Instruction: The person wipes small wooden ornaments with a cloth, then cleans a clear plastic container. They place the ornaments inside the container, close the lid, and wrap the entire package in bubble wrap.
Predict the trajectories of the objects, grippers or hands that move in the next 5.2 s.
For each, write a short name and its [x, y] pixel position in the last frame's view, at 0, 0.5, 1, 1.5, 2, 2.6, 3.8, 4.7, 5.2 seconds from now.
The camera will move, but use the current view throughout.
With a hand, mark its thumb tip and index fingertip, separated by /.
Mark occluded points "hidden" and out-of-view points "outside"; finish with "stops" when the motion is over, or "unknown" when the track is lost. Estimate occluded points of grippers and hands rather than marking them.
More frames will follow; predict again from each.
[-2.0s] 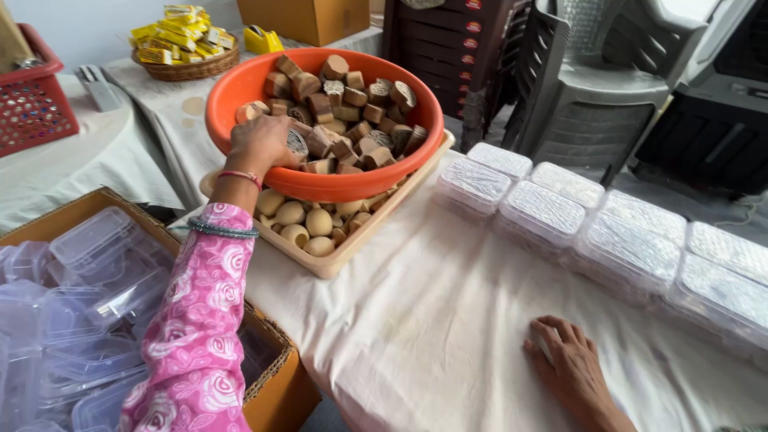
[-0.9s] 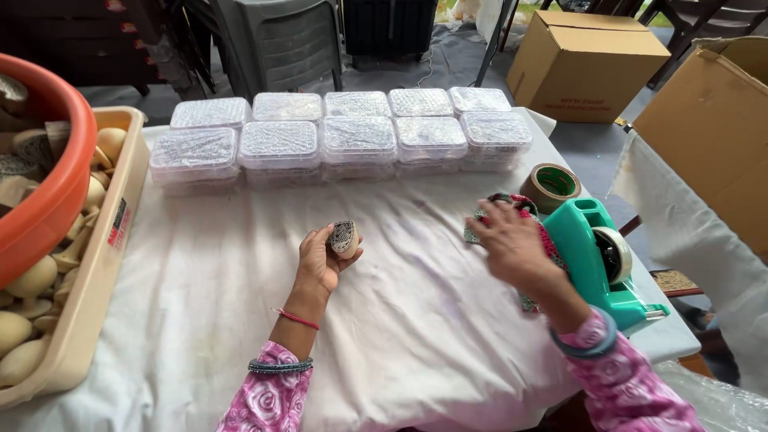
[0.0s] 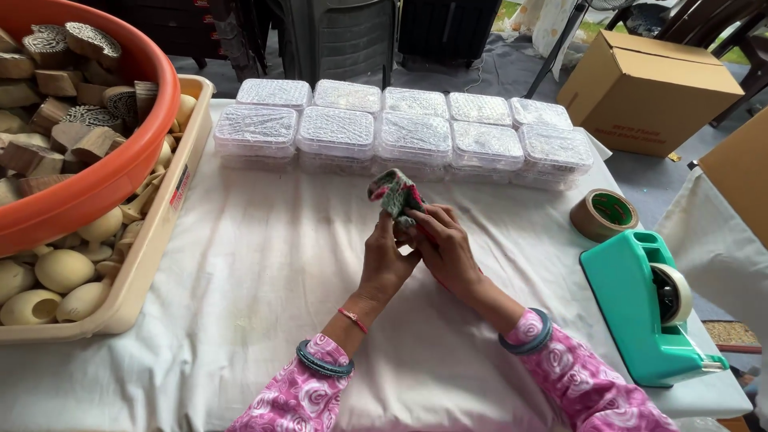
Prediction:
red and green knitted cloth: [402, 204] [433, 239] [423, 232] [437, 246] [439, 252] [419, 239] [451, 260] [429, 260] [418, 268]
left hand: [423, 243]/[403, 206] [428, 255]/[407, 191] [421, 247]/[396, 190] [424, 253]/[399, 188] [409, 233]/[410, 211] [376, 223]/[388, 224] [420, 231]/[419, 215] [406, 219]/[410, 223] [393, 215]/[417, 227]
right hand: [413, 233]/[408, 211] [438, 235]/[430, 216] [418, 258]/[411, 241] [439, 219]/[442, 209] [426, 233]/[431, 207] [415, 270]/[400, 250] [419, 241]/[430, 215] [414, 252]/[414, 219] [424, 263]/[412, 228]

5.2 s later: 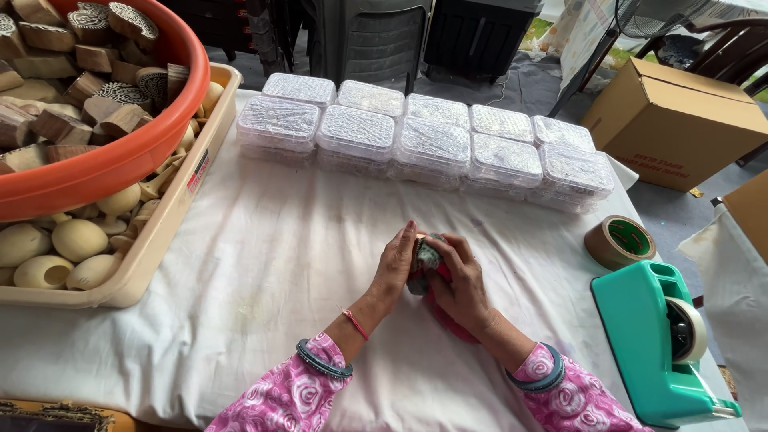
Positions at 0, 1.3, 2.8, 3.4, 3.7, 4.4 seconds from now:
heart-shaped carved wooden block: [418, 248] [417, 253] [421, 242] [416, 237] [421, 235] [393, 226]
red and green knitted cloth: [434, 278] [436, 281] [454, 284] [449, 287] [448, 281] [435, 281]
left hand: [410, 223]/[431, 237] [404, 220]/[427, 243] [422, 236]/[426, 224] [408, 228]/[405, 231] [416, 235]/[411, 232] [389, 220]/[381, 224]
right hand: [436, 274]/[428, 238] [440, 269]/[432, 233] [439, 248]/[444, 219] [426, 259]/[439, 223] [434, 256]/[440, 224] [421, 284]/[399, 257]

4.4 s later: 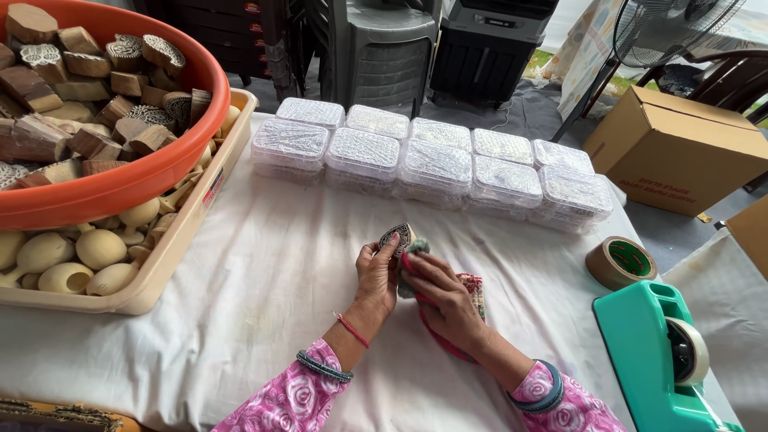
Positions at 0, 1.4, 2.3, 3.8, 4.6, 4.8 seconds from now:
heart-shaped carved wooden block: [397, 241] [417, 244] [426, 245] [427, 252] stops
red and green knitted cloth: [437, 294] [448, 300] [452, 289] [459, 301] stops
left hand: [393, 236]/[386, 240] [418, 242]/[420, 235] [428, 271]/[432, 226] [421, 249]/[426, 240] [430, 255]/[424, 238] [433, 260]/[417, 240]
right hand: [423, 297]/[402, 270] [453, 281]/[437, 254] [446, 283]/[435, 251] [450, 264]/[454, 237] [429, 275]/[452, 232] [432, 275]/[456, 232]

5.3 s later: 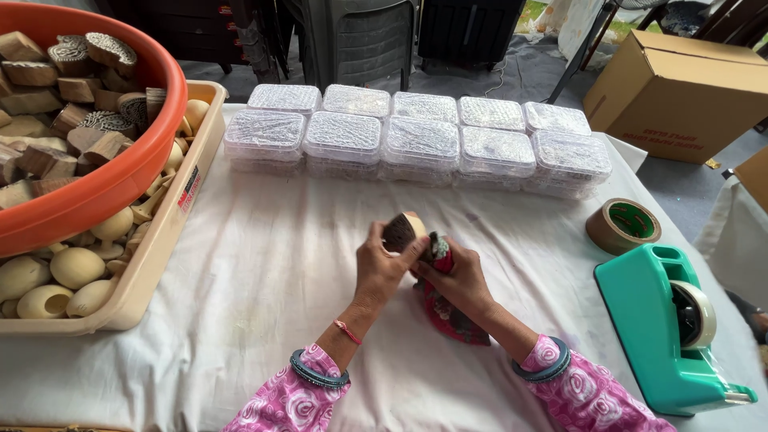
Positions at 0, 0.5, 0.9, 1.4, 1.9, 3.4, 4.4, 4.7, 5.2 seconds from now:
heart-shaped carved wooden block: [403, 232] [414, 239] [449, 240] [476, 246] [494, 243] stops
paisley-shaped carved wooden block: hidden hidden hidden hidden hidden hidden [359, 213] [389, 248] [389, 260]
red and green knitted cloth: [445, 298] [424, 330] [424, 330] [424, 330] [409, 277] [403, 278] [434, 266] [440, 274] [421, 270]
left hand: [425, 240]/[400, 230] [409, 232]/[408, 223] [428, 252]/[429, 236] [428, 245]/[421, 232] [135, 100]/[132, 93] outside [340, 186]/[366, 192] [382, 221]/[403, 222] [382, 232]/[402, 230]
right hand: [416, 266]/[425, 255] [413, 269]/[425, 219] [441, 258]/[446, 220] [451, 259]/[453, 224] [409, 275]/[399, 244] [404, 281]/[392, 254] [430, 251]/[433, 239] [425, 269]/[423, 242] [415, 277]/[412, 259]

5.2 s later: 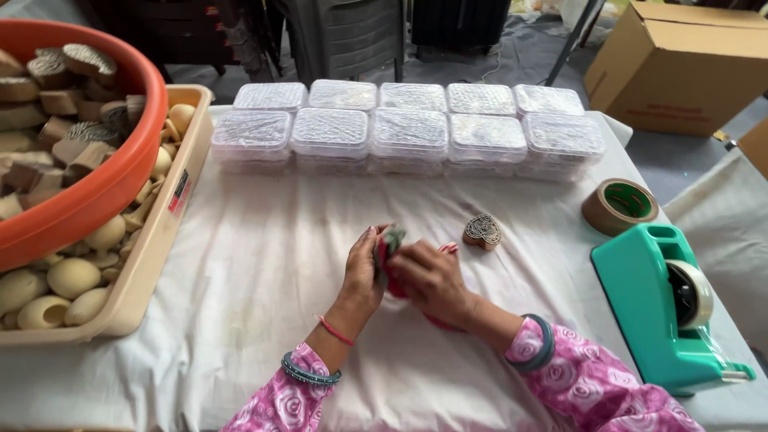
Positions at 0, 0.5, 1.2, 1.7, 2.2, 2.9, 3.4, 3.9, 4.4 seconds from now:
paisley-shaped carved wooden block: [378, 256] [381, 250] [385, 242] [383, 241] [368, 245] [377, 248] [384, 250] [390, 247] [392, 229]
red and green knitted cloth: [402, 266] [392, 266] [440, 246] [413, 272] [403, 256] [404, 265] [434, 257] [413, 264] [426, 256]
left hand: [369, 229]/[389, 226] [367, 227]/[386, 223] [362, 216]/[382, 219] [371, 220]/[389, 218] [335, 218]/[372, 217] [355, 221]/[385, 216] [378, 221]/[385, 214] [372, 225]/[384, 207] [392, 224]/[408, 228]
right hand: [400, 273]/[395, 255] [395, 289]/[381, 270] [435, 227]/[431, 215] [401, 258]/[394, 231] [406, 257]/[404, 239] [404, 271]/[397, 250] [429, 231]/[427, 216] [389, 268]/[398, 236] [407, 254]/[418, 239]

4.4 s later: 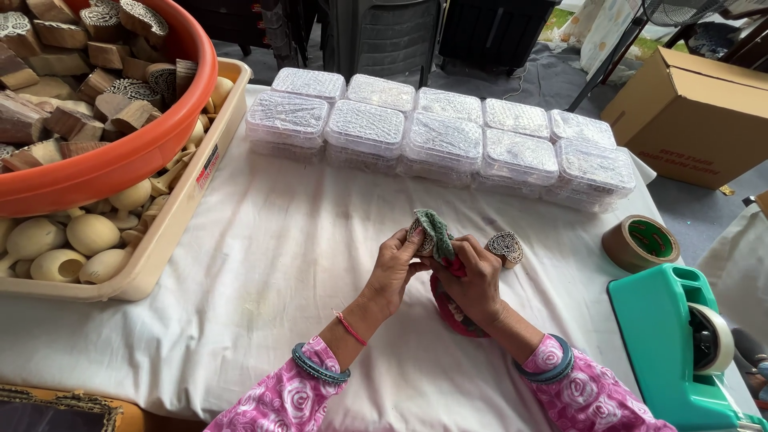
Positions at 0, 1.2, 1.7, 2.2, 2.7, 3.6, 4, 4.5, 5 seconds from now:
paisley-shaped carved wooden block: [416, 234] [413, 244] [395, 232] [410, 236] [424, 240] [414, 243] [409, 245] [428, 240] [415, 236]
red and green knitted cloth: [445, 266] [443, 277] [421, 267] [441, 273] [448, 273] [435, 258] [440, 266] [449, 285] [449, 280]
left hand: [418, 229]/[432, 236] [402, 218]/[418, 233] [378, 218]/[408, 228] [412, 228]/[431, 242] [431, 239]/[439, 233] [404, 228]/[408, 247] [414, 234]/[410, 253] [426, 245]/[424, 254] [428, 246]/[430, 255]
right hand: [430, 262]/[445, 248] [436, 257]/[430, 236] [422, 277]/[416, 254] [436, 259]/[433, 226] [441, 243]/[444, 240] [434, 261]/[430, 239] [429, 259]/[435, 238] [431, 257]/[453, 247] [430, 252]/[439, 233]

